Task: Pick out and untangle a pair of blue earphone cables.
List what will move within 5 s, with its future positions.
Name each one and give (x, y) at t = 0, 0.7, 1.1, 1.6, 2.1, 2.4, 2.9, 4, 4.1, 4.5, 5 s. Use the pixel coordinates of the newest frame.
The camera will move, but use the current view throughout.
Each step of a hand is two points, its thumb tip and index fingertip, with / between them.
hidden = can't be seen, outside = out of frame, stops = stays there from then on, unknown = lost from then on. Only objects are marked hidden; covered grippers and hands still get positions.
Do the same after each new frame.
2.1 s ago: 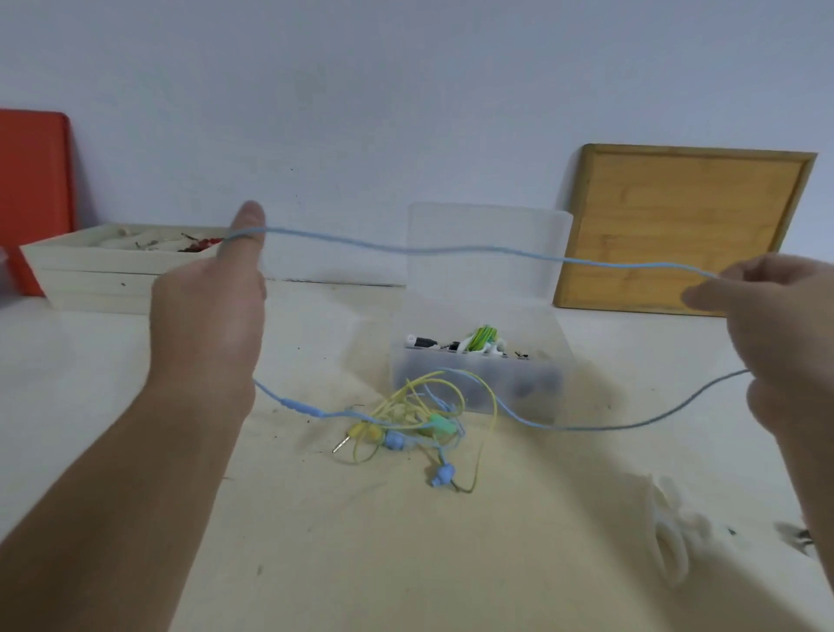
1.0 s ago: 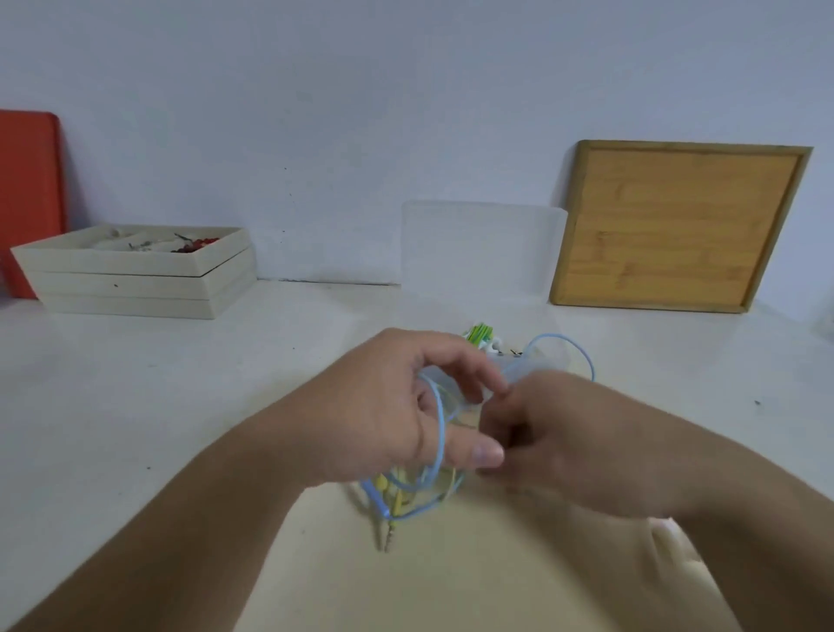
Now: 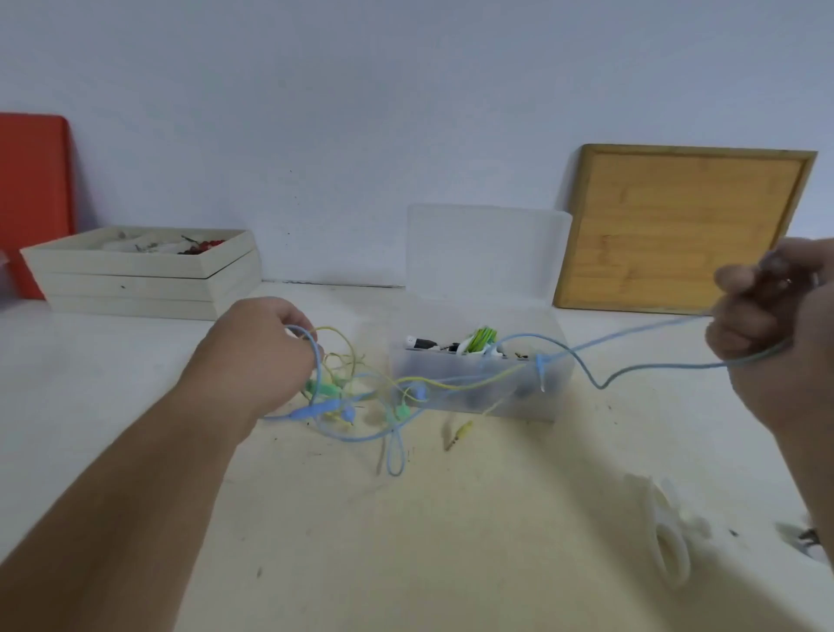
blue earphones: (476, 378) (557, 396) (503, 417) (479, 453) (424, 431) (463, 424) (484, 446) (584, 364) (529, 362) (536, 347) (557, 356)
yellow-green earphones: (365, 388) (439, 441) (413, 424) (435, 444) (404, 433) (415, 424) (517, 414) (576, 477) (546, 479) (495, 454) (452, 420)
left hand: (306, 350)/(317, 346) (432, 399)/(406, 399) (396, 333)/(388, 322) (421, 343)/(439, 327) (399, 272)/(438, 234) (399, 264)/(405, 235) (328, 290)/(321, 284) (630, 440)/(540, 426) (604, 430)/(540, 414) (446, 332)/(465, 359) (339, 344)/(338, 303)
right hand: (716, 265)/(766, 280) (712, 245)/(723, 278) (608, 332)/(621, 336) (460, 383)/(460, 388) (421, 441)/(401, 408) (446, 395)/(457, 422) (634, 268)/(605, 286) (577, 262)/(506, 330) (571, 263)/(503, 332) (702, 215)/(656, 291) (721, 205)/(653, 251)

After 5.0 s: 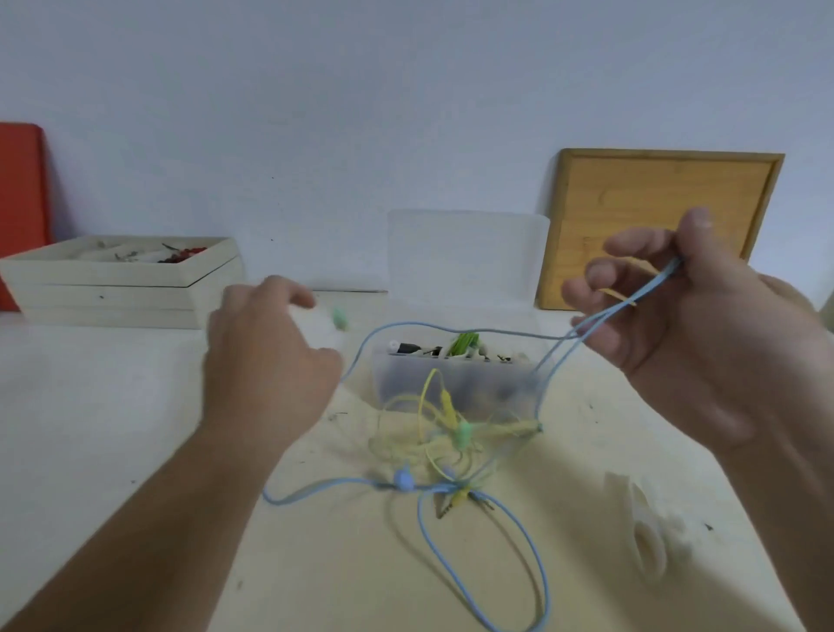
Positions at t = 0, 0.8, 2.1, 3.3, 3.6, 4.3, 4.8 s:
blue earphones: (534, 358) (518, 366) (506, 357) (494, 361) (508, 333) (500, 351) (486, 341)
yellow-green earphones: (437, 424) (433, 425) (448, 428) (435, 419) (418, 405) (487, 435) (466, 424)
left hand: (321, 350)/(319, 310) (451, 420)/(437, 406) (447, 385)/(419, 391) (440, 366)/(391, 347) (378, 393)/(385, 382) (501, 407)/(503, 383) (495, 382)/(483, 385)
right hand: (687, 208)/(622, 254) (781, 227)/(720, 236) (572, 285)/(560, 329) (545, 308)/(569, 358) (602, 251)/(589, 295) (558, 283)/(520, 325) (568, 272)/(568, 317)

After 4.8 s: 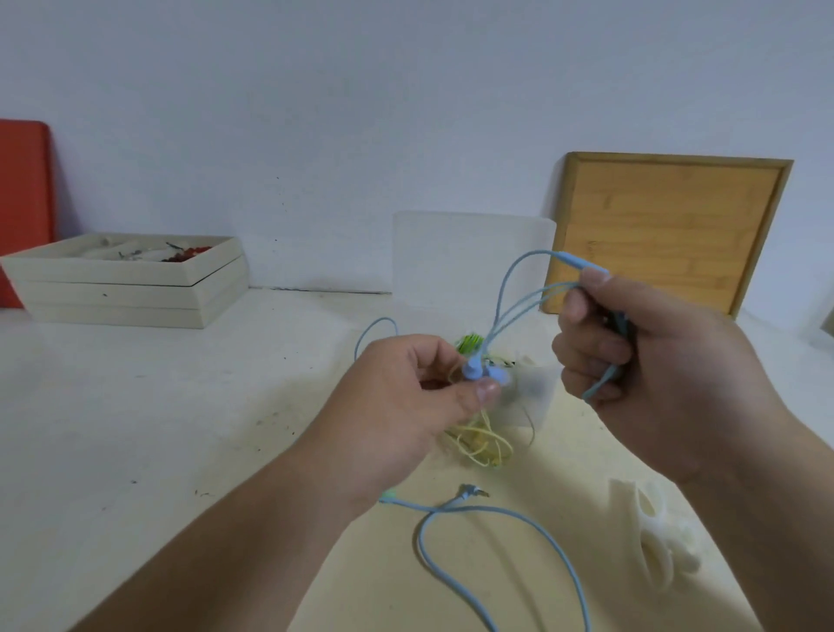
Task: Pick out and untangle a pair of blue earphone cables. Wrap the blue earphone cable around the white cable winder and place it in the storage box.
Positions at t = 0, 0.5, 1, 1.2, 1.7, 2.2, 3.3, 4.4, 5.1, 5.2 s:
blue earphones: (493, 345) (501, 359) (516, 363) (514, 357) (505, 365) (467, 392) (495, 382) (501, 380) (508, 375) (513, 375)
yellow-green earphones: (472, 430) (447, 430) (442, 454) (439, 441) (383, 430) (254, 440) (247, 444) stops
white cable winder: (654, 534) (654, 534) (654, 534) (654, 534) (654, 534) (654, 534) (605, 524) (474, 361) (521, 365) (522, 365)
left hand: (501, 387)/(489, 390) (445, 385)/(469, 387) (509, 395)/(497, 404) (478, 356)/(477, 399) (415, 367)/(427, 364) (297, 376)/(328, 371) (641, 554)/(626, 496) (462, 327)/(476, 342) (523, 392)/(530, 334) (527, 388)/(532, 337)
right hand: (577, 277)/(576, 323) (576, 305)/(637, 336) (598, 316)/(640, 336) (592, 318)/(632, 335) (578, 302)/(616, 344) (586, 306)/(594, 382) (568, 318)/(550, 361) (501, 361)/(498, 368) (550, 321)/(531, 323) (555, 317)/(535, 319)

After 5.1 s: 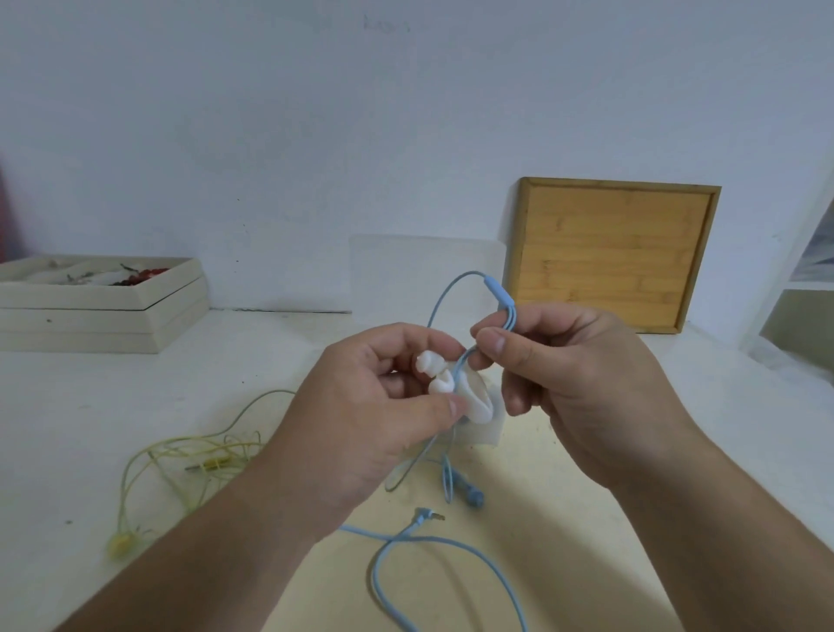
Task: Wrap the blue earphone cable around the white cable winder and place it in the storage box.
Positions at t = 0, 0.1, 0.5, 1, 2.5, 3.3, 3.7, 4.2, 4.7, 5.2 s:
blue earphones: (450, 397) (455, 397) (457, 376) (430, 361) (464, 384) (443, 356) (431, 348) (433, 356) (475, 391) (472, 372)
white cable winder: (461, 387) (462, 387) (455, 390) (409, 380) (457, 407) (440, 363) (430, 350) (428, 356) (467, 397) (465, 386)
left hand: (465, 413)/(472, 356) (468, 409)/(473, 359) (445, 389)/(480, 355) (407, 381)/(443, 360) (444, 411)/(484, 371) (424, 364)/(442, 336) (418, 351)/(436, 318) (409, 361)/(439, 342) (453, 401)/(484, 376) (454, 384)/(475, 350)
right hand: (486, 345)/(471, 346) (490, 341)/(474, 343) (558, 281)/(553, 283) (636, 290)/(636, 291) (516, 311)/(529, 348) (470, 364)/(480, 406) (427, 380)/(436, 443) (453, 383)/(468, 432) (481, 336)/(515, 384) (462, 356)/(473, 413)

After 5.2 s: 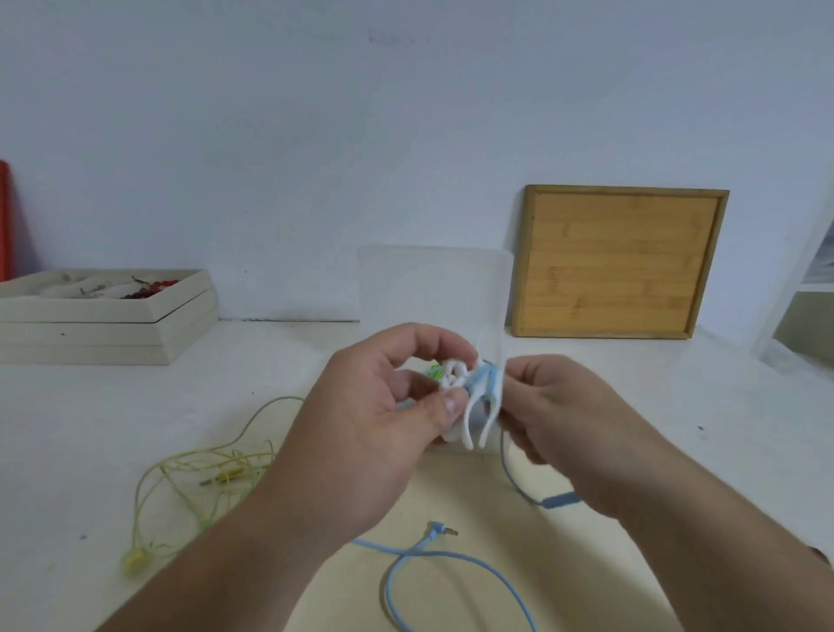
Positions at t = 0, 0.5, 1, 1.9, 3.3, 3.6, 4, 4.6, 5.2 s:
blue earphones: (482, 384) (417, 355) (458, 389) (438, 356) (443, 357) (415, 358) (444, 412) (485, 418) (421, 363)
white cable winder: (476, 400) (409, 346) (445, 389) (434, 361) (435, 362) (404, 353) (440, 403) (478, 417) (412, 363)
left hand: (465, 398)/(485, 364) (405, 346)/(411, 321) (441, 396)/(467, 376) (421, 361)/(428, 331) (430, 366)/(432, 333) (405, 360)/(407, 346) (419, 402)/(452, 395) (465, 426)/(479, 395) (407, 371)/(406, 351)
right hand: (471, 367)/(483, 424) (425, 417)/(424, 478) (474, 389)/(476, 441) (451, 388)/(450, 445) (458, 381)/(450, 433) (433, 414)/(439, 461) (456, 409)/(468, 440) (491, 352)/(501, 389) (436, 401)/(437, 454)

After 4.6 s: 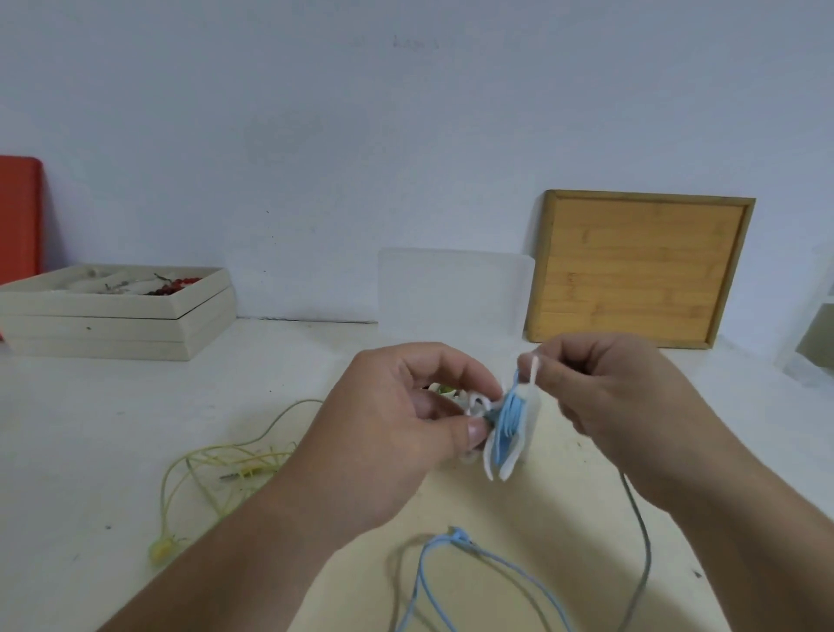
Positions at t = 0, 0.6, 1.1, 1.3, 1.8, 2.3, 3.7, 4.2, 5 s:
blue earphones: (508, 424) (444, 366) (468, 424) (505, 436) (449, 370) (476, 438) (489, 380) (440, 368) (495, 436)
white cable winder: (503, 422) (435, 366) (459, 415) (494, 436) (441, 374) (467, 434) (482, 393) (431, 370) (486, 436)
left hand: (488, 430)/(505, 400) (430, 374)/(430, 353) (450, 417)/(474, 410) (483, 438)/(502, 412) (436, 379)/(435, 352) (456, 434)/(481, 414) (483, 405)/(482, 362) (422, 378)/(423, 349) (476, 434)/(500, 403)
right hand: (515, 357)/(524, 394) (459, 405)/(459, 458) (514, 378)/(502, 414) (527, 347)/(527, 385) (461, 411)/(464, 474) (531, 355)/(526, 386) (481, 390)/(483, 432) (468, 414)/(499, 471) (507, 350)/(523, 393)

